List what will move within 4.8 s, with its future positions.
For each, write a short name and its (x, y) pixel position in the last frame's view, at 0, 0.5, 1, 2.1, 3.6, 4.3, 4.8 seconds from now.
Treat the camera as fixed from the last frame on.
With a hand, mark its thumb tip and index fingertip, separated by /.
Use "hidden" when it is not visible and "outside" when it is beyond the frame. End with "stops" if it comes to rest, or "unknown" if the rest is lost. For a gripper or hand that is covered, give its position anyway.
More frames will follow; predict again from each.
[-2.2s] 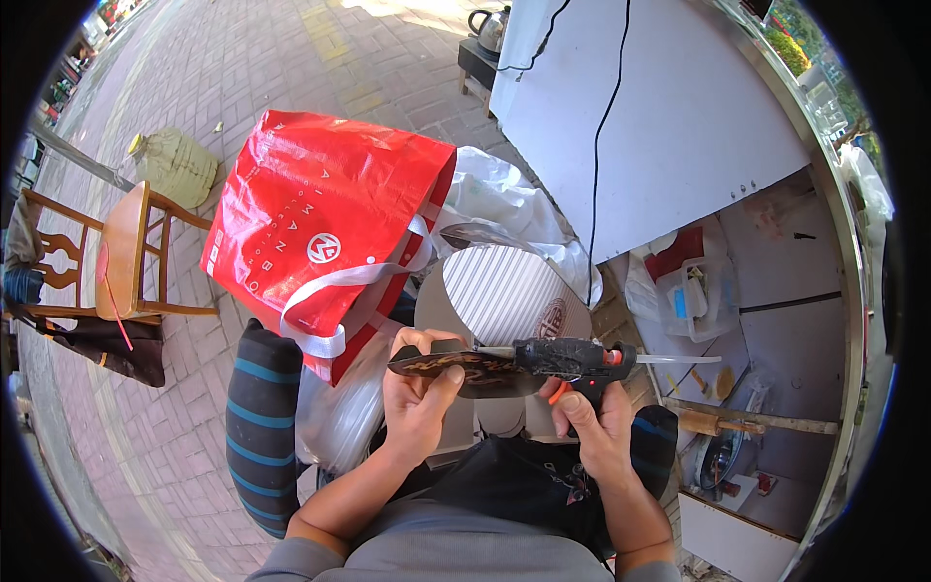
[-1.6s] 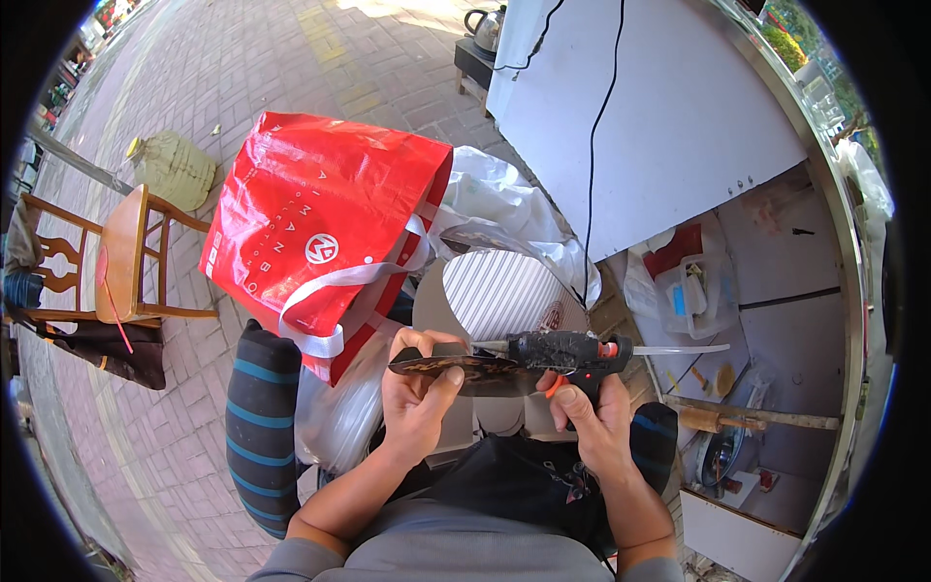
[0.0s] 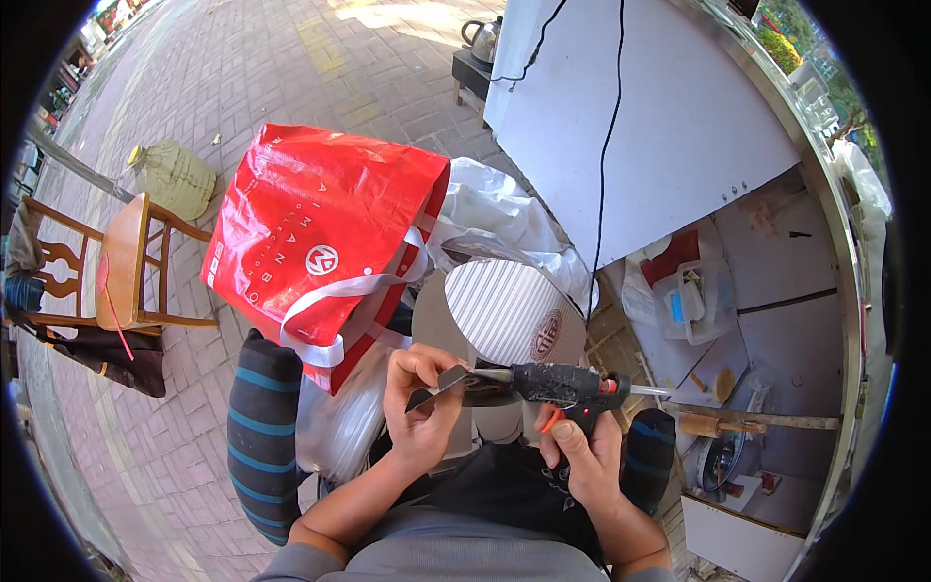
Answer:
black hot glue gun: (570, 388) (584, 372) (605, 382) (567, 423) (562, 441) (591, 417) (815, 273)
black dragon-patterned paper shoe with striped sole: (487, 346) (507, 343) (509, 348) (509, 339) (513, 343) (505, 331) (500, 320)
left hand: (460, 383)/(430, 383) (475, 396)/(447, 391) (482, 392)/(454, 384) (473, 381)/(443, 380) (481, 384)/(450, 383) (466, 373)/(435, 369) (437, 338)/(410, 308)
right hand: (559, 427)/(546, 417) (580, 414)/(591, 380) (603, 421)/(619, 380) (547, 438)/(573, 410) (535, 460)/(559, 430) (568, 436)/(596, 406) (816, 292)/(771, 286)

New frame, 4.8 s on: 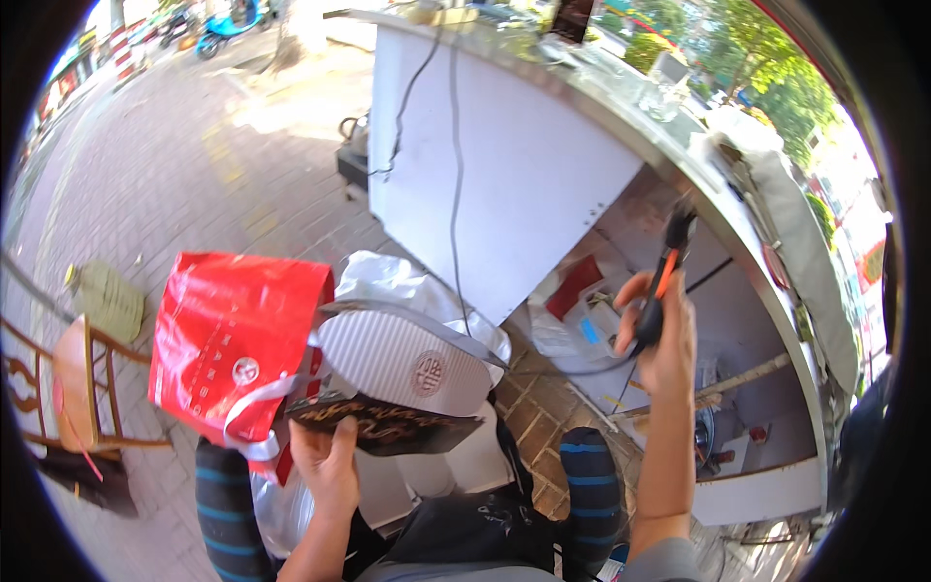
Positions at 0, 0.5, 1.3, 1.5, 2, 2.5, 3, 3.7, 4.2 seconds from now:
black hot glue gun: (672, 255) (696, 133) (691, 242) (745, 177) (705, 165) (706, 174) stops
black dragon-patterned paper shoe with striped sole: (396, 393) (456, 322) (328, 304) (311, 333) (363, 364) (390, 394) (413, 400) (426, 403) (431, 406)
left hand: (347, 418)/(320, 398) (401, 354)/(380, 329) (245, 318)/(248, 294) (223, 338)/(229, 308) (289, 364)/(287, 328) (336, 382)/(329, 334) (376, 379)/(366, 355) (410, 395)/(416, 378) (421, 394)/(432, 378)
right hand: (682, 269)/(637, 284) (686, 137)/(690, 166) (681, 262)/(669, 286) (736, 190)/(736, 221) (712, 168)/(728, 196) (436, 278)/(398, 274) (453, 374)/(443, 341) (463, 388)/(468, 358) (464, 397)/(473, 364)

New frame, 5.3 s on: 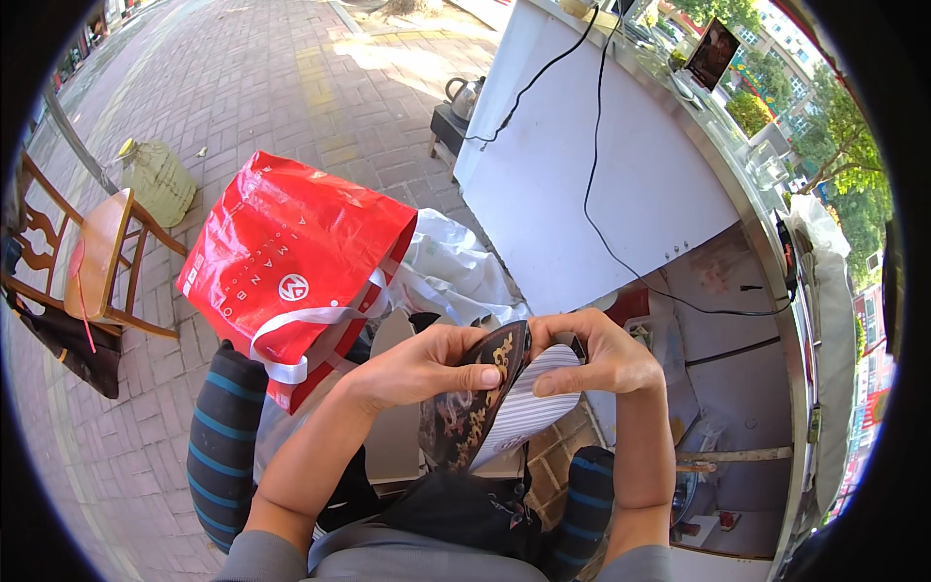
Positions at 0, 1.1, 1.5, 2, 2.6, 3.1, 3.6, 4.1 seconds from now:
black dragon-patterned paper shoe with striped sole: (498, 396) (496, 403) (495, 405) (498, 407) (516, 365) (513, 357) stops
left hand: (499, 375)/(511, 372) (497, 389)/(516, 371) (494, 389)/(511, 368) (498, 385)/(503, 375) (505, 355)/(517, 309) (502, 351)/(499, 337) (488, 339)/(480, 335) (507, 357)/(513, 316)
right hand: (535, 393)/(527, 368) (525, 393)/(508, 364) (520, 392)/(503, 362) (520, 391)/(495, 365) (523, 347)/(524, 333) (524, 347)/(525, 334) (543, 352)/(550, 324) (543, 372)/(551, 357)

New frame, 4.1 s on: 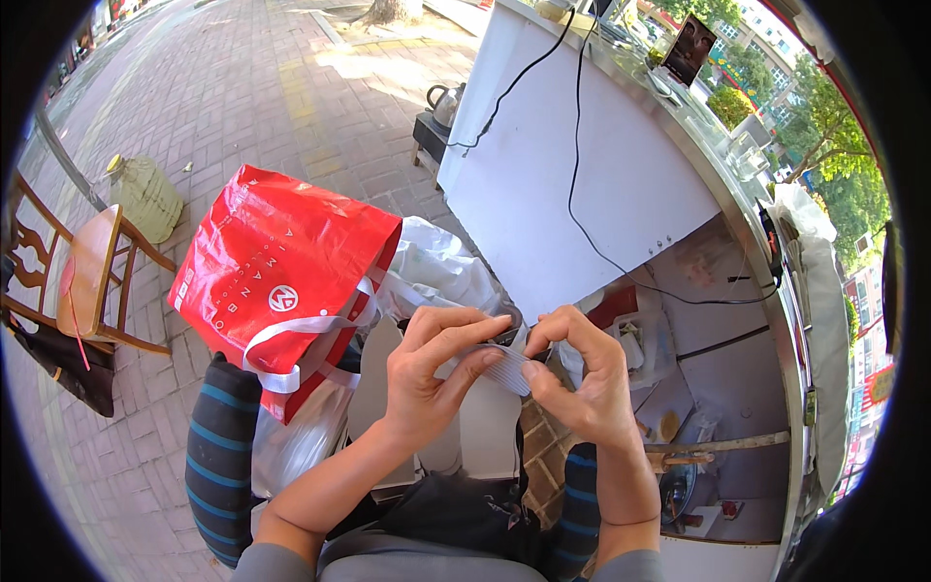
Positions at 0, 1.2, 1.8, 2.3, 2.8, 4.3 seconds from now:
black dragon-patterned paper shoe with striped sole: (502, 356) (509, 358) (512, 359) (523, 359) (507, 352) (458, 380)
left hand: (495, 357)/(499, 317) (501, 351)/(507, 335) (489, 343)/(491, 332) (506, 345)/(509, 333) (479, 328)/(478, 322) (444, 342)/(425, 291)
right hand: (531, 369)/(538, 355) (523, 354)/(531, 337) (546, 345)/(552, 340) (537, 343)/(544, 334) (538, 331)/(549, 318) (779, 260)/(780, 271)

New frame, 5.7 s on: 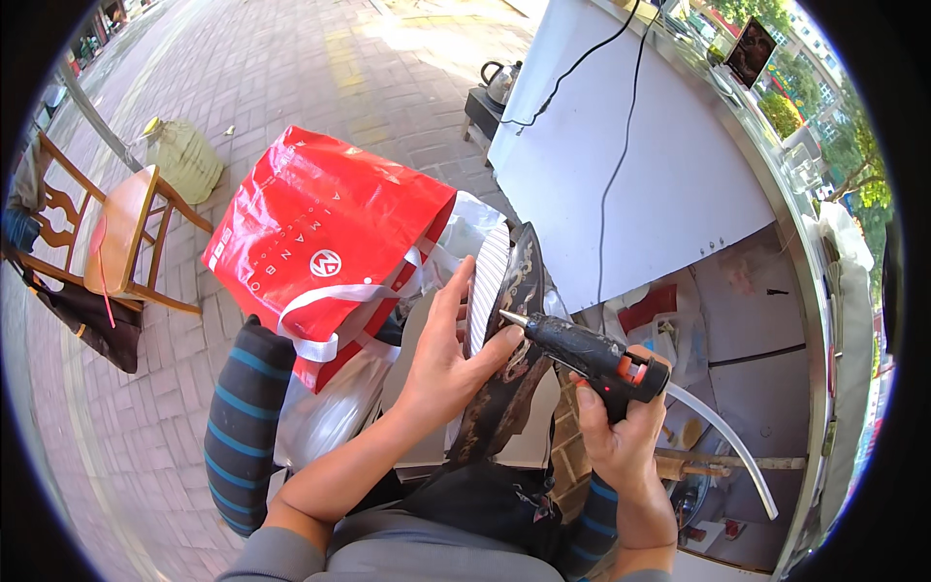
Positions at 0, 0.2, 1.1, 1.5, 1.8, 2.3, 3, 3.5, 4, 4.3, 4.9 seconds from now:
black hot glue gun: (596, 361) (593, 359) (588, 370) (589, 372) (588, 374) (587, 378) (598, 367) (596, 367) (589, 378) (662, 298) (655, 326)
black dragon-patterned paper shoe with striped sole: (505, 342) (504, 342) (504, 343) (504, 343) (506, 343) (506, 342) (510, 337) (509, 337) (507, 341) (526, 362) (530, 362)
left hand: (513, 337)/(466, 265) (516, 339)/(465, 263) (514, 340)/(464, 265) (516, 340)/(466, 265) (514, 341)/(466, 263) (514, 342)/(467, 259) (528, 340)/(468, 264) (527, 340)/(467, 264) (521, 341)/(467, 263) (532, 350)/(498, 266) (509, 343)/(501, 280)
right hand: (570, 396)/(609, 358) (572, 397)/(608, 364) (569, 405)/(609, 371) (569, 407)/(609, 373) (569, 410)/(609, 376) (569, 408)/(607, 378) (579, 402)/(619, 371) (579, 400)/(620, 371) (578, 402)/(616, 370) (630, 319)/(615, 312) (617, 351)/(595, 332)

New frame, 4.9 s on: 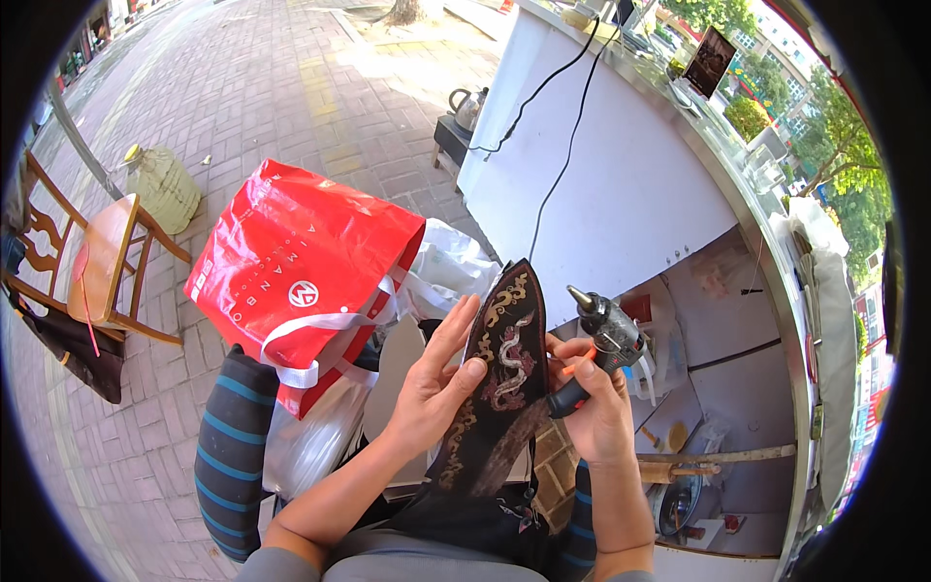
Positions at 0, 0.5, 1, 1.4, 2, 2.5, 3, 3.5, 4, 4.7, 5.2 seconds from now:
black hot glue gun: (610, 335) (819, 234) (780, 234) (781, 246) stops
black dragon-patterned paper shoe with striped sole: (502, 378) (493, 383) (503, 386) (486, 391) (505, 410) (505, 421) (511, 417) (507, 421) (510, 424) (508, 425) (483, 414)
left hand: (481, 362)/(471, 303) (463, 344)/(460, 289) (472, 345)/(467, 289) (455, 332)/(471, 300) (476, 353)/(495, 321) (479, 359)/(498, 328) (457, 344)/(503, 331) (457, 350)/(505, 329) (462, 360)/(507, 339) (441, 353)/(497, 340) (425, 348)/(474, 340)
right hand: (584, 361)/(563, 346) (816, 230)/(802, 241) (773, 239)/(772, 261) (554, 384)/(552, 360) (536, 408)/(530, 371) (525, 421)/(520, 378) (526, 425)/(517, 381) (524, 425)/(518, 389) (519, 430)/(514, 397) (497, 447)/(495, 411) (494, 418)/(484, 379)

